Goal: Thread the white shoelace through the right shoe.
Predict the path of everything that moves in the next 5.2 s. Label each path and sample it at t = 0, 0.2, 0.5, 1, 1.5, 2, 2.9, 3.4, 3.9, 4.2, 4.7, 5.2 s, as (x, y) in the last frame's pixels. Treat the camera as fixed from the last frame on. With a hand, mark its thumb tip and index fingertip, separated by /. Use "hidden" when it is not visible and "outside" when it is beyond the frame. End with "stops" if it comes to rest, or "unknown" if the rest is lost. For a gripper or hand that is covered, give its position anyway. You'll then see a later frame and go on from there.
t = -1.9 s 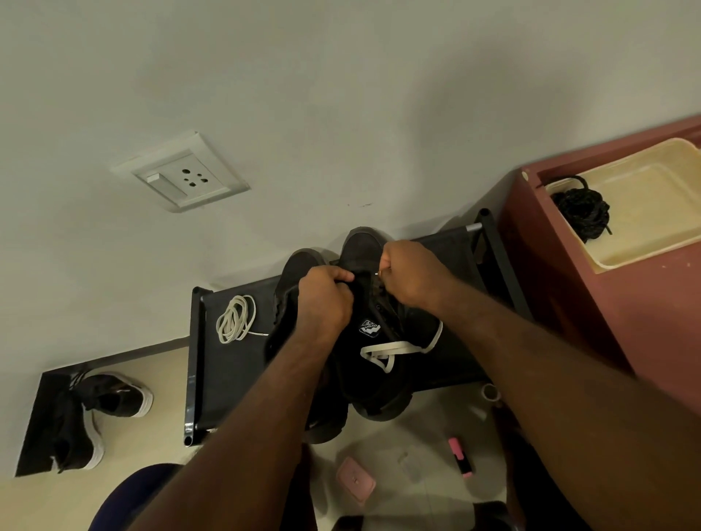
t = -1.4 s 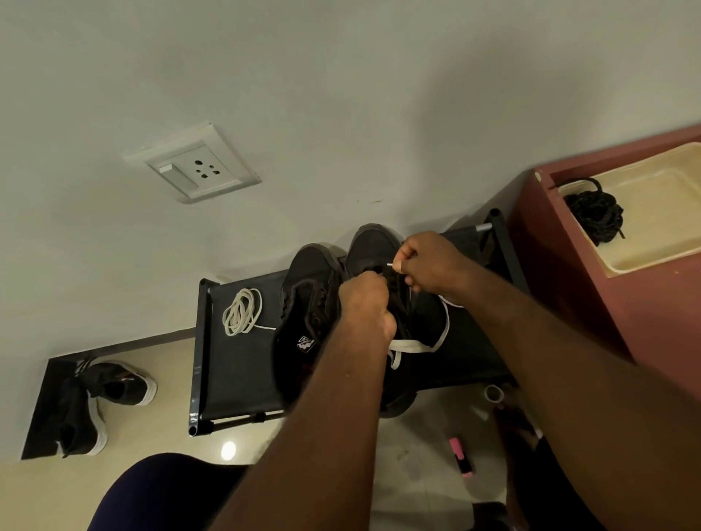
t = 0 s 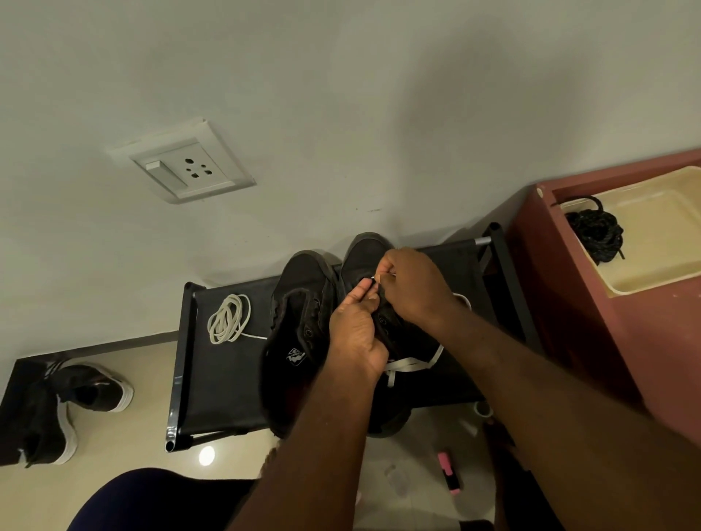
black sneaker (right foot): (392, 342) (391, 341) (376, 341) stops
left hand: (380, 298)/(378, 279) (378, 297)/(379, 279) (354, 285)/(350, 278) (348, 278)/(350, 275) (352, 281)/(357, 270) (367, 274)/(365, 270) (359, 278)/(360, 273) (358, 275)/(359, 275) (357, 282)/(360, 273) (357, 275)/(359, 271) stops

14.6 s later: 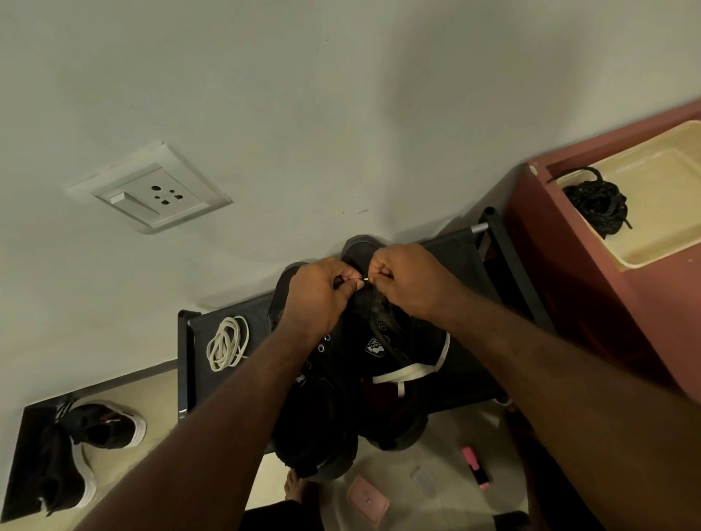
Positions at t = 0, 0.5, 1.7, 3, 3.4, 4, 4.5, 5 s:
left hand: (357, 280)/(356, 275) (360, 282)/(359, 277) (357, 281)/(357, 280) (356, 281)/(357, 281) (354, 281)/(357, 280) (360, 283)/(356, 292) (362, 280)/(361, 294) (360, 282)/(361, 288)

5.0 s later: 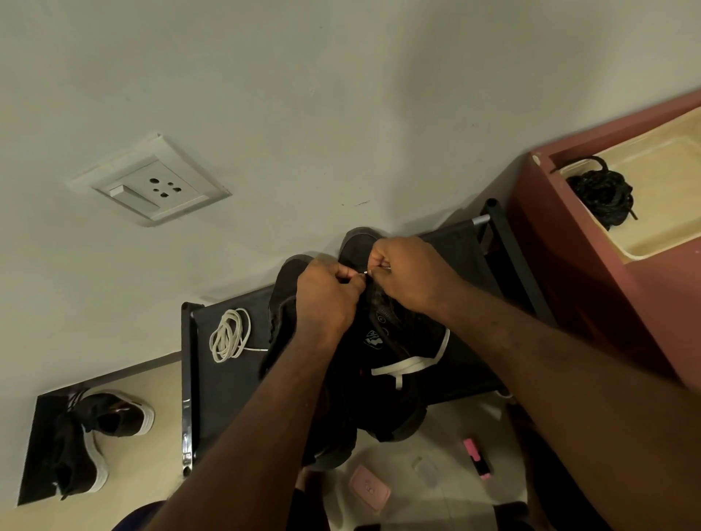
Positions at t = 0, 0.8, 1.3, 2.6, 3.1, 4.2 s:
left hand: (359, 274)/(361, 280) (361, 278)/(362, 278) (366, 271)/(358, 278) (366, 283)/(364, 264) (365, 280)/(364, 261) (362, 278)/(359, 272)
right hand: (372, 265)/(372, 271) (378, 267)/(375, 272) (390, 260)/(387, 273) (390, 261)/(385, 270) (378, 268)/(373, 273) (375, 263)/(375, 269)

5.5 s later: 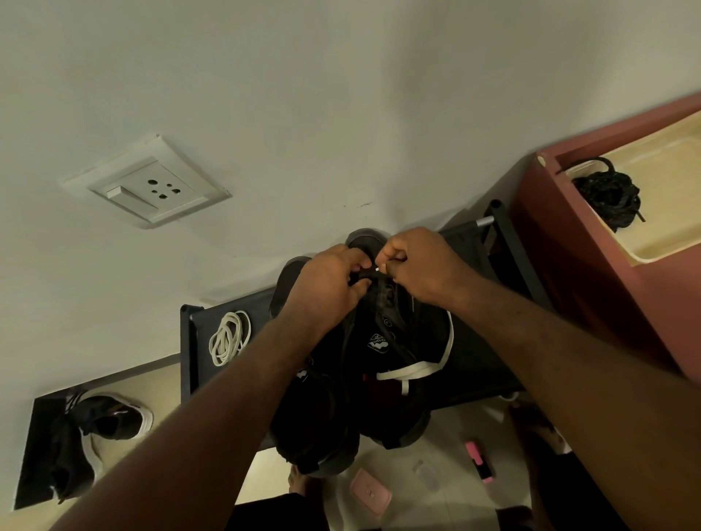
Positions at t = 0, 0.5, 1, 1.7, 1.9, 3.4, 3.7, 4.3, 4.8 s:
left hand: (366, 279)/(368, 263) (356, 271)/(361, 269) (363, 279)/(363, 273) (275, 286)/(279, 285) (280, 307)/(279, 303) (361, 274)/(363, 270) stops
right hand: (389, 260)/(377, 267) (382, 259)/(377, 260) (379, 272)/(377, 273) (377, 258)/(372, 267) (355, 277)/(350, 280) (381, 270)/(378, 277) (379, 265)/(376, 275) (383, 268)/(383, 279) (375, 268)/(369, 279)

